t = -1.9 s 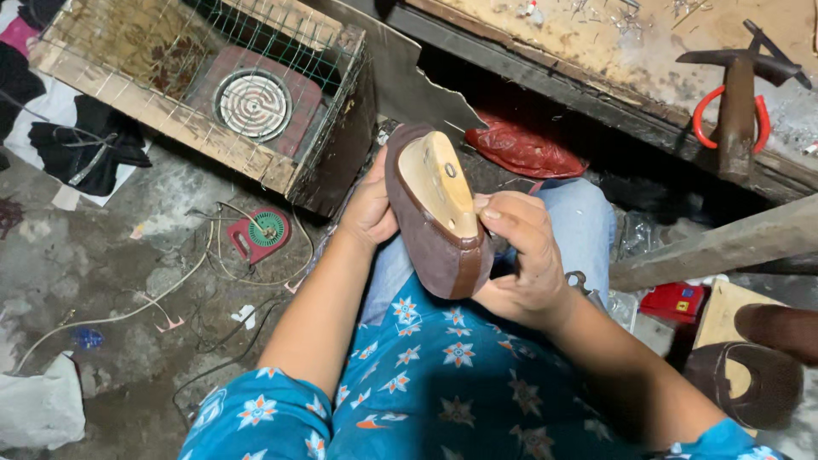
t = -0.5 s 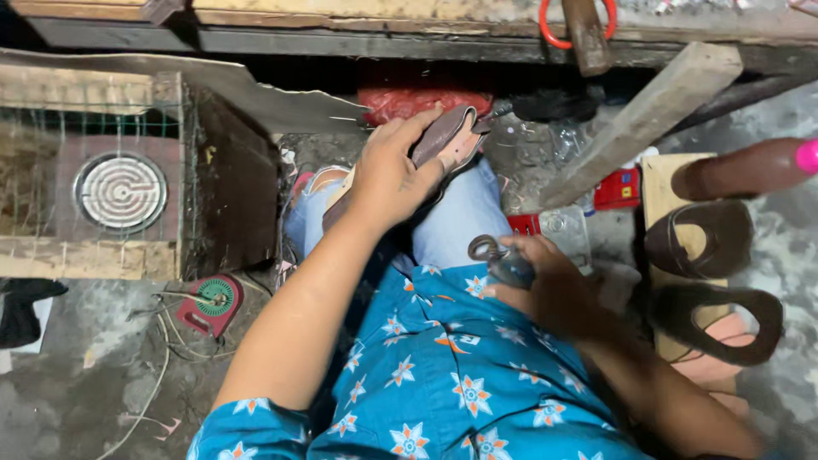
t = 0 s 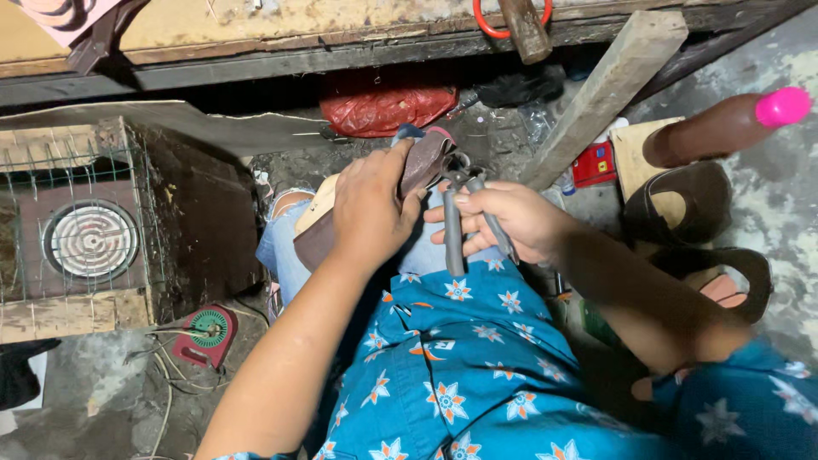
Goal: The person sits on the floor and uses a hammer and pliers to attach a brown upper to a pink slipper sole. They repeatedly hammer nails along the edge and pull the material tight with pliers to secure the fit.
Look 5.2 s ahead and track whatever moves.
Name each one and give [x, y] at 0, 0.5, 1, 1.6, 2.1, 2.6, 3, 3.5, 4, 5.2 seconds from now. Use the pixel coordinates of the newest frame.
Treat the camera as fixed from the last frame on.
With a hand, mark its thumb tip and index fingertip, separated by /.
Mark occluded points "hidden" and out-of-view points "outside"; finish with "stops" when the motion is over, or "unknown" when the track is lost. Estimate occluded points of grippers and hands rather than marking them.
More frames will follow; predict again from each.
metal pincer pliers with grey handles: [469, 211] [490, 208] [447, 164] [459, 169] [459, 182] [446, 160] [447, 182] [437, 183] [463, 180] [466, 191]
left hand: [419, 195]/[408, 141] [423, 214]/[421, 162] [410, 178]/[388, 121] [407, 168]/[396, 126] [416, 194]/[414, 146] [410, 177]/[400, 136] [414, 194]/[410, 149] [405, 165]/[399, 133] [419, 190]/[403, 139] [419, 174]/[402, 141]
right hand: [466, 201]/[440, 200] [489, 205]/[472, 210] [424, 168]/[440, 153] [448, 187]/[442, 164] [451, 194]/[454, 172] [447, 168]/[444, 150] [448, 193]/[461, 175] [447, 197]/[452, 181] [462, 201]/[458, 155] [460, 206]/[448, 166]

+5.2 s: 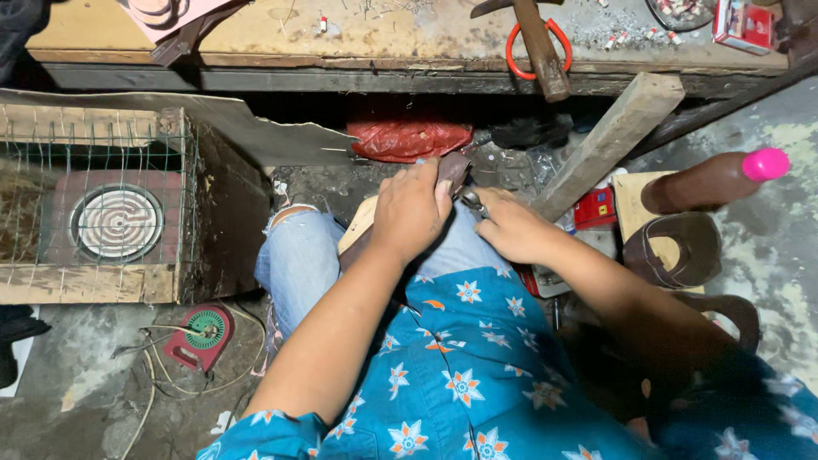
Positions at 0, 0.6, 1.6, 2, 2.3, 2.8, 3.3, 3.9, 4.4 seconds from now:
metal pincer pliers with grey handles: [484, 211] [490, 205] [485, 187] [476, 188] [489, 190] [478, 192] [486, 202] [498, 205] [480, 194]
left hand: [447, 188]/[434, 158] [456, 209]/[445, 169] [447, 190]/[438, 168] [450, 179]/[442, 166] [455, 189]/[445, 167] [454, 181]/[442, 178] [460, 190]/[447, 181] [466, 199]/[454, 183] [458, 186]/[447, 182]
right hand: [479, 224]/[470, 187] [487, 216]/[487, 192] [486, 207]/[487, 187] [483, 198]/[485, 190] [485, 208]/[490, 190] [484, 200]/[486, 190] [492, 209]/[494, 196] [494, 220]/[488, 204] [482, 208]/[483, 192]

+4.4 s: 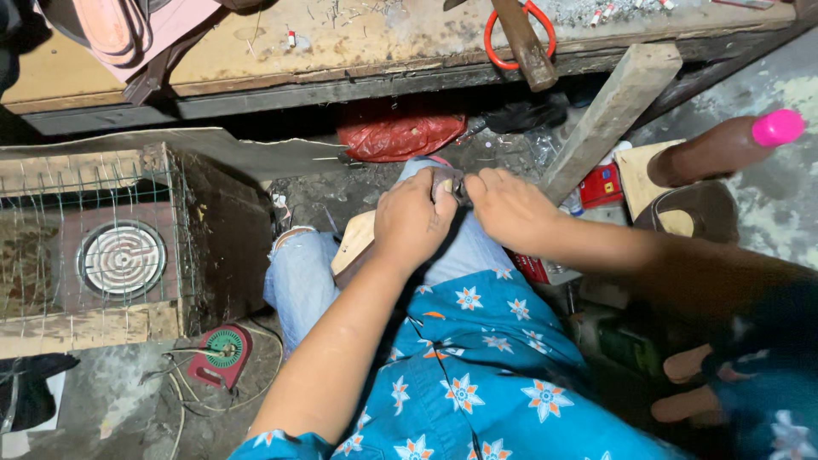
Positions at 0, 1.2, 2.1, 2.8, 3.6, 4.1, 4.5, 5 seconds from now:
metal pincer pliers with grey handles: [473, 192] [485, 215] [490, 215] [478, 219] [490, 207] [475, 213] [476, 209] [478, 201]
left hand: [447, 189]/[437, 185] [453, 216]/[445, 185] [452, 206]/[443, 186] [452, 205]/[458, 186] [449, 209]/[445, 184] [447, 200]/[452, 179] [436, 193]/[438, 171] [435, 203]/[439, 176]
right hand: [477, 206]/[476, 190] [490, 233]/[488, 214] [499, 232]/[479, 211] [492, 237]/[493, 227] [494, 226]/[485, 209] [484, 225]/[488, 218] [477, 228]/[469, 210] [476, 229]/[486, 226]

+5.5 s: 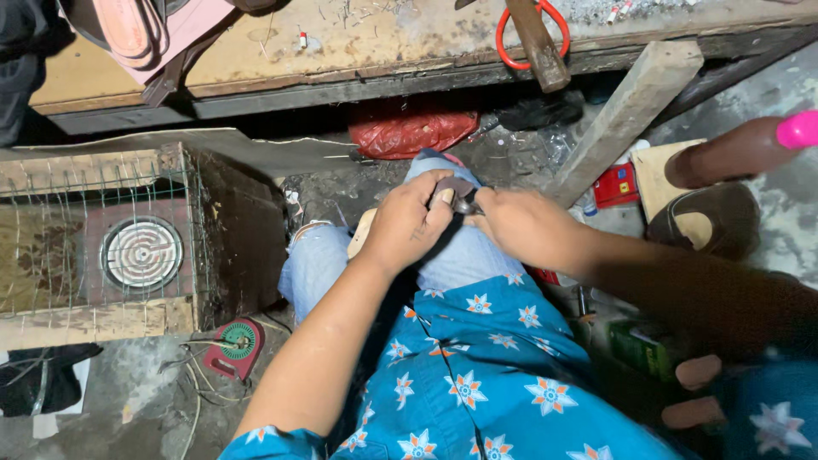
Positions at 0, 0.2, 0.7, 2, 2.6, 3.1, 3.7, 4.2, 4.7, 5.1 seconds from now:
metal pincer pliers with grey handles: [477, 208] [489, 215] [485, 209] [485, 305] [497, 310] stops
hammer with wooden handle: [536, 37] [536, 37] [536, 37] [536, 37] [534, 10] [521, 85] [504, 182] [493, 209] [543, 194] [522, 151]
left hand: [446, 195]/[455, 177] [460, 203]/[465, 185] [442, 205]/[445, 177] [438, 196]/[432, 171] [451, 204]/[447, 185] [449, 203]/[441, 186] [455, 204]/[446, 189] [462, 199]/[450, 184] [467, 205]/[453, 193] [464, 209]/[451, 191]
right hand: [476, 223]/[491, 208] [504, 239]/[503, 225] [480, 234]/[470, 218] [456, 316]/[465, 284] [510, 48]/[541, 14] unknown

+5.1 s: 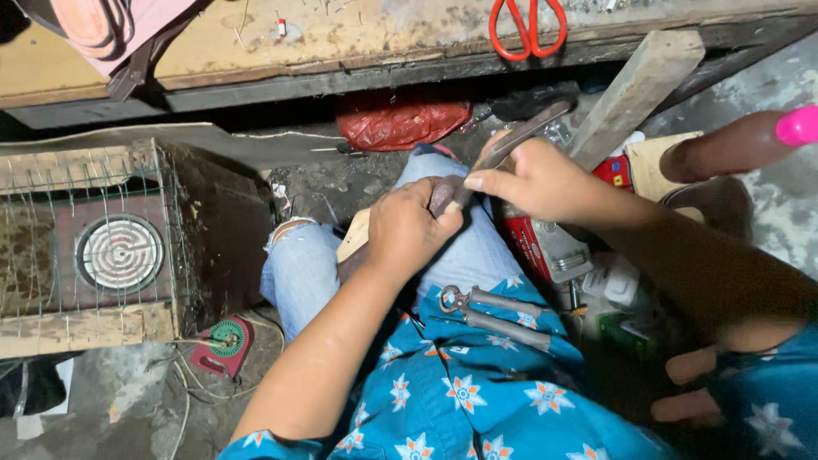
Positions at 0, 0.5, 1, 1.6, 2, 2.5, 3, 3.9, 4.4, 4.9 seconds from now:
brown shoe with pink sole on a wooden last: [396, 230] [409, 216] [392, 231] [393, 233] [393, 233] [393, 239] [385, 239] [250, 227] [258, 233] [243, 231]
hammer with wooden handle: [518, 151] [517, 184] [444, 200] [475, 157] [429, 180] [391, 216] [479, 159] outside [375, 138] [375, 138]
left hand: [456, 209]/[442, 189] [429, 183]/[421, 162] [336, 124]/[397, 142] [314, 120]/[397, 141] [309, 123]/[395, 128] [304, 123]/[397, 124] [365, 167]/[377, 145] [254, 203]/[200, 155] [244, 206]/[208, 192] [221, 202]/[185, 183]
right hand: [470, 182]/[476, 176] [468, 184]/[479, 174] [460, 224]/[462, 189] [457, 218]/[459, 178] [435, 218]/[454, 167] [433, 214]/[450, 186] [485, 195]/[493, 172] [478, 20]/outside [275, 201]/[268, 186] [384, 248]/[383, 216]

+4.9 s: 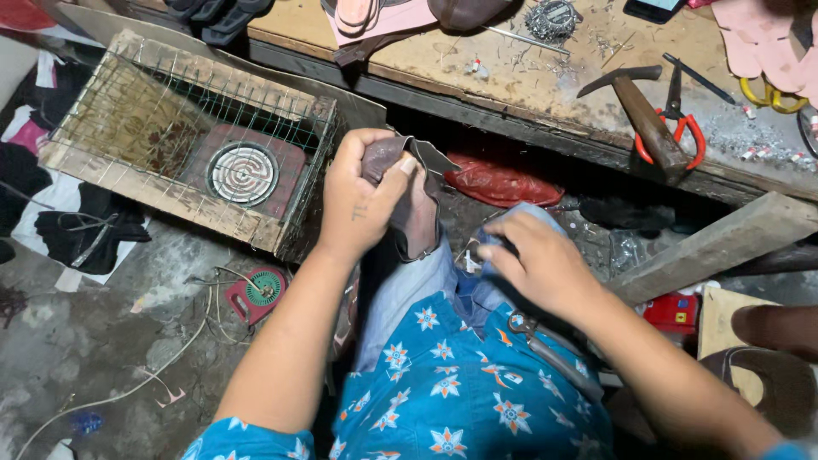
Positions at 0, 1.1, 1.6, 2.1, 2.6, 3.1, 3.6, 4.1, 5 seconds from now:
brown shoe with pink sole on a wooden last: [409, 192] [432, 270] [441, 268] [436, 202] [423, 205] [421, 206] [423, 226] [417, 194] [475, 207]
metal pincer pliers with grey handles: [551, 346] [489, 314] [500, 308] [460, 215] [460, 230] [460, 253] [478, 282] [452, 229] [509, 226]
left hand: [410, 164]/[392, 141] [450, 286]/[453, 242] [461, 284]/[461, 237] [433, 204]/[437, 159] [418, 188]/[423, 159] [422, 205]/[427, 175] [433, 224]/[436, 200] [426, 188]/[421, 154] [474, 213]/[479, 165]
right hand: [488, 258]/[496, 234] [490, 317]/[459, 303] [480, 299]/[479, 296] [441, 211]/[458, 198] [450, 242]/[435, 234] [461, 253]/[433, 246] [465, 268]/[449, 265] [438, 225]/[436, 222] [498, 241]/[496, 190]

